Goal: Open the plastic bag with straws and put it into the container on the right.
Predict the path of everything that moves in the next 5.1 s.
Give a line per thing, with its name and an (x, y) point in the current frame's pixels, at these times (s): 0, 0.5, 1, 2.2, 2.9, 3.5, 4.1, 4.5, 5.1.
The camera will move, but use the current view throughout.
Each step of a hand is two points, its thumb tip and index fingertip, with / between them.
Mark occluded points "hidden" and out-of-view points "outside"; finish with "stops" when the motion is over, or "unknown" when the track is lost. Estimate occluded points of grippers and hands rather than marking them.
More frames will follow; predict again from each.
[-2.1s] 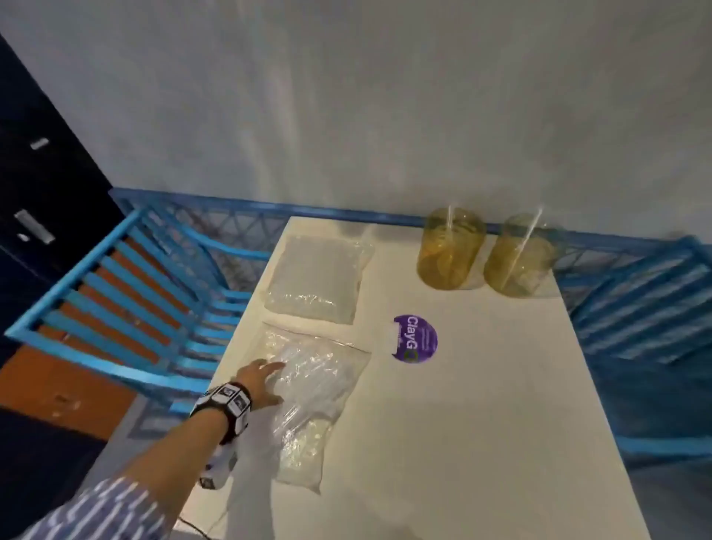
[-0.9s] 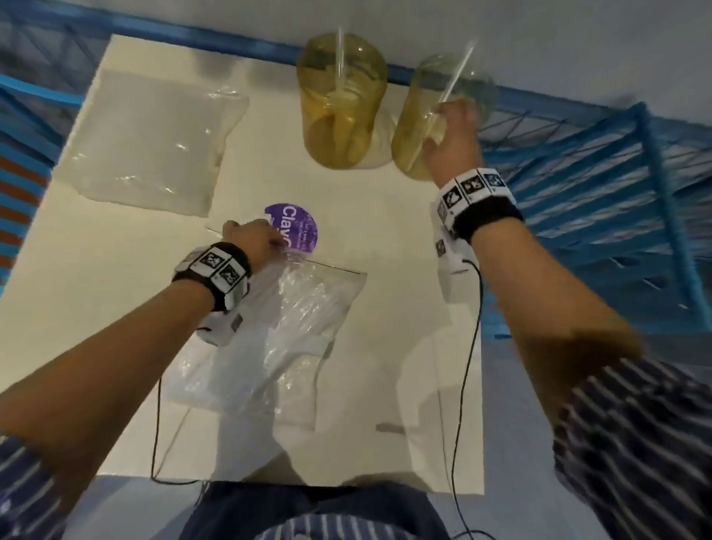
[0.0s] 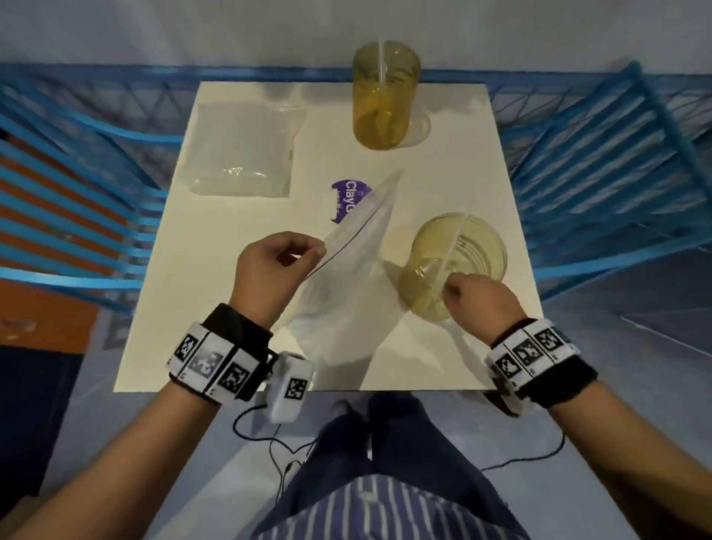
zip bag for white straws: (339, 267) (375, 300) (356, 315) (289, 291) (279, 312) (259, 308) (300, 313) (316, 334) (335, 323)
pale yellow container: (451, 265) (446, 331) stops
left hand: (321, 248)/(324, 249) (346, 298)/(351, 302) (340, 299)/(346, 303) (249, 332)/(213, 265) (308, 378)/(208, 283) (301, 352)/(193, 295) (322, 372)/(226, 297) (328, 368)/(277, 303) (349, 363)/(289, 296)
right hand: (448, 288)/(449, 294) (359, 289)/(370, 317) (351, 304)/(345, 314) (349, 252)/(325, 214) (318, 302)/(286, 223) (292, 306)/(301, 316) (326, 279)/(290, 243) (338, 304)/(318, 286) (339, 327)/(357, 283)

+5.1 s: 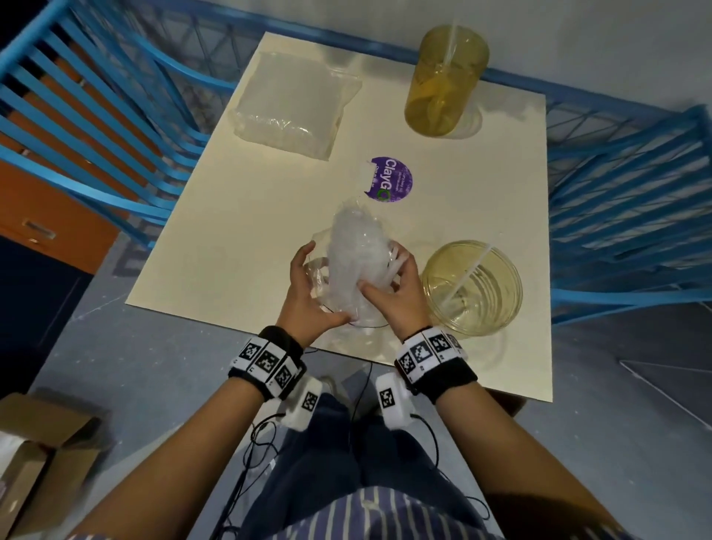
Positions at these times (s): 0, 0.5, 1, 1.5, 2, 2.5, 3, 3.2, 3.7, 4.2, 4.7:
zip bag for white straws: (354, 281) (348, 260) (357, 259) (350, 260) (338, 274) (343, 263) (348, 268) (352, 269) (349, 270) (339, 278) (334, 283)
bunch of white straws: (373, 262) (418, 236) (515, 254) (481, 269) (481, 269) hidden hidden hidden hidden hidden hidden
bunch of white straws: hidden hidden hidden hidden (343, 254) (453, 222) (601, 243) (529, 265) hidden hidden hidden
left hand: (360, 319)/(315, 246) (358, 302)/(304, 227) (357, 304)/(300, 225) (347, 305)/(294, 223) (346, 310)/(303, 238) (340, 306)/(293, 226) (341, 310)/(295, 229) (343, 311)/(296, 230) (342, 316)/(296, 234) (331, 313)/(295, 246) (327, 306)/(293, 245)
right hand: (357, 285)/(383, 248) (398, 231)/(393, 223) (497, 226)/(520, 216) (376, 286)/(424, 221) (329, 275)/(348, 251) (443, 192)/(454, 184) (586, 213)/(612, 206) (507, 234)/(529, 226) (416, 264)/(486, 199) (343, 277)/(386, 236) (327, 283)/(381, 231)

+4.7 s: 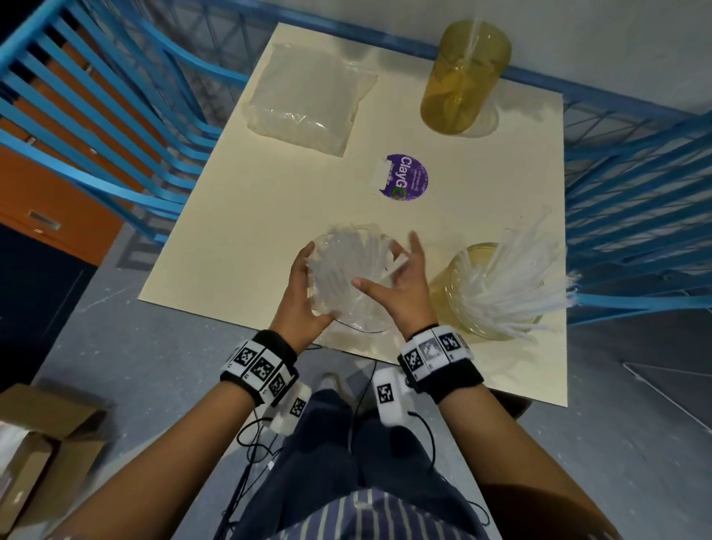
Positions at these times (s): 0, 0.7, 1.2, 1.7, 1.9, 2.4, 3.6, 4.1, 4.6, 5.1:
zip bag for white straws: (356, 284) (358, 268) (363, 269) (364, 271) (360, 274) (347, 276) (346, 256) stops
pale yellow container: (481, 293) (481, 293) (481, 293) (481, 293) (481, 293) (481, 293) (481, 293) (507, 304) (491, 301) (495, 306)
bunch of white straws: (362, 273) (447, 230) (631, 244) (523, 278) hidden hidden hidden hidden hidden hidden
bunch of white straws: hidden hidden (347, 258) (348, 261) (344, 260) (341, 250) (635, 270) (700, 291) (540, 298) hidden
left hand: (348, 307)/(315, 245) (346, 299)/(315, 230) (354, 303)/(319, 229) (356, 304)/(318, 232) (347, 305)/(315, 235) (338, 302)/(312, 235) (386, 285)/(367, 208) (499, 349)/(474, 264) (498, 346)/(474, 272) (457, 337)/(440, 248)
right hand: (350, 285)/(403, 232) (421, 209)/(434, 204) (591, 217)/(618, 212) (493, 263)/(595, 194) (423, 255)/(498, 174) (310, 292)/(366, 221) (686, 206)/(671, 206) outside (518, 286)/(517, 285) (570, 343)/(632, 300)

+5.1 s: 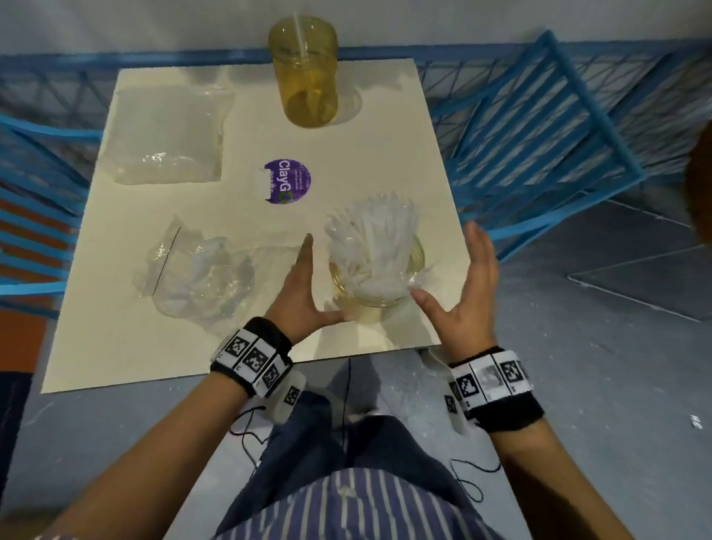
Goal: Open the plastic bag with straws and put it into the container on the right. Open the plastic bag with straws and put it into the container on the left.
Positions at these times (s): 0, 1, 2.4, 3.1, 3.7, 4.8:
zip bag for white straws: (209, 278) (125, 292) (67, 322) stops
zip bag for clear straws: (167, 135) (167, 135) (157, 120) (247, 192) (245, 278) (202, 272)
pale yellow container: (376, 273) (410, 264) hidden (424, 269) stops
amber yellow container: (305, 72) (305, 72) (295, 52) (319, 175) (331, 244) (331, 244)
left hand: (351, 314)/(309, 238) (181, 328)/(158, 296) (205, 124)/(185, 110) (209, 236)/(209, 232) (223, 333)/(210, 327) (166, 285)/(168, 292)
right hand: (412, 285)/(464, 227) (392, 296)/(445, 278) (288, 64)/(294, 62) (310, 193)/(316, 193) (247, 266)/(274, 279) (205, 276)/(214, 287)

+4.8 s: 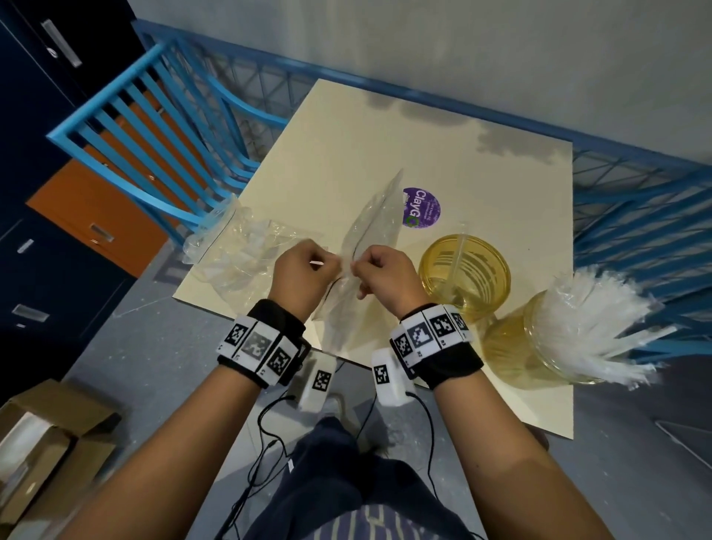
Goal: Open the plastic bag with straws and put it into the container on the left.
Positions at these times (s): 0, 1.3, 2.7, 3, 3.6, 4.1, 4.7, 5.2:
zip bag for clear straws: (362, 256) (344, 255) (351, 267) (351, 278) (342, 260) (344, 271) stops
left hand: (328, 255)/(327, 261) (327, 301)/(297, 246) (358, 311)/(293, 236) (367, 324)/(297, 248) (357, 315)/(282, 245) (353, 324)/(287, 250) (354, 306)/(298, 241) (360, 311)/(302, 240)
right hand: (359, 260)/(366, 272) (397, 237)/(381, 181) (400, 262)/(393, 268) (399, 273)/(391, 273) (398, 272)/(383, 277) (391, 276)/(368, 223) (390, 279)/(389, 234) (367, 276)/(378, 257)

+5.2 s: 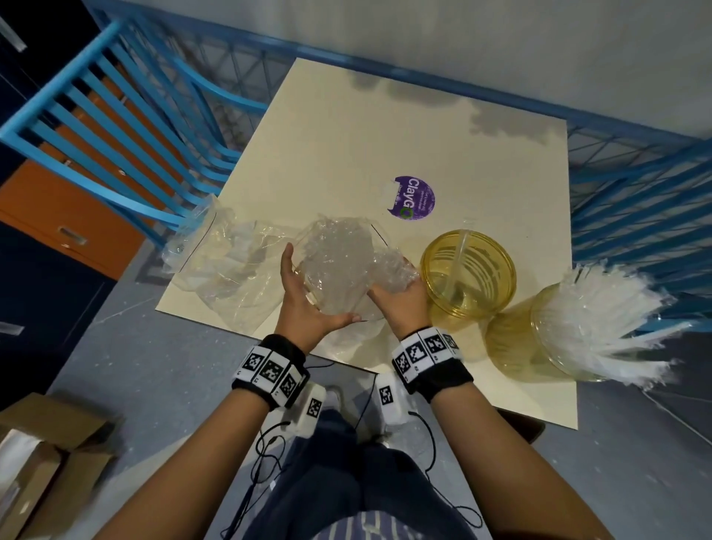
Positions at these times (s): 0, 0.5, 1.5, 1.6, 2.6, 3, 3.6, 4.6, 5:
zip bag for clear straws: (339, 276) (352, 268) (349, 267) (349, 269) (346, 269) (348, 268) (349, 271) (348, 263) (344, 268)
bunch of clear straws: (387, 276) (426, 239) (466, 253) (466, 253) (466, 253) (466, 253) hidden hidden hidden
bunch of clear straws: hidden hidden hidden hidden (415, 245) (603, 202) hidden hidden hidden
bunch of clear straws: hidden hidden hidden hidden hidden hidden hidden (409, 241) (549, 218)
left hand: (360, 320)/(292, 246) (361, 310)/(290, 235) (359, 311)/(282, 235) (360, 313)/(283, 237) (355, 311)/(283, 234) (354, 312)/(284, 234) (351, 314)/(282, 237) (358, 305)/(288, 231) (347, 309)/(281, 234)
right hand: (365, 282)/(376, 261) (411, 227)/(403, 206) (379, 277)/(418, 227) (371, 289)/(403, 236) (393, 238)/(402, 224) (586, 168)/(623, 150) (409, 262)/(472, 195) (378, 250)/(384, 235) (531, 192)/(553, 179)

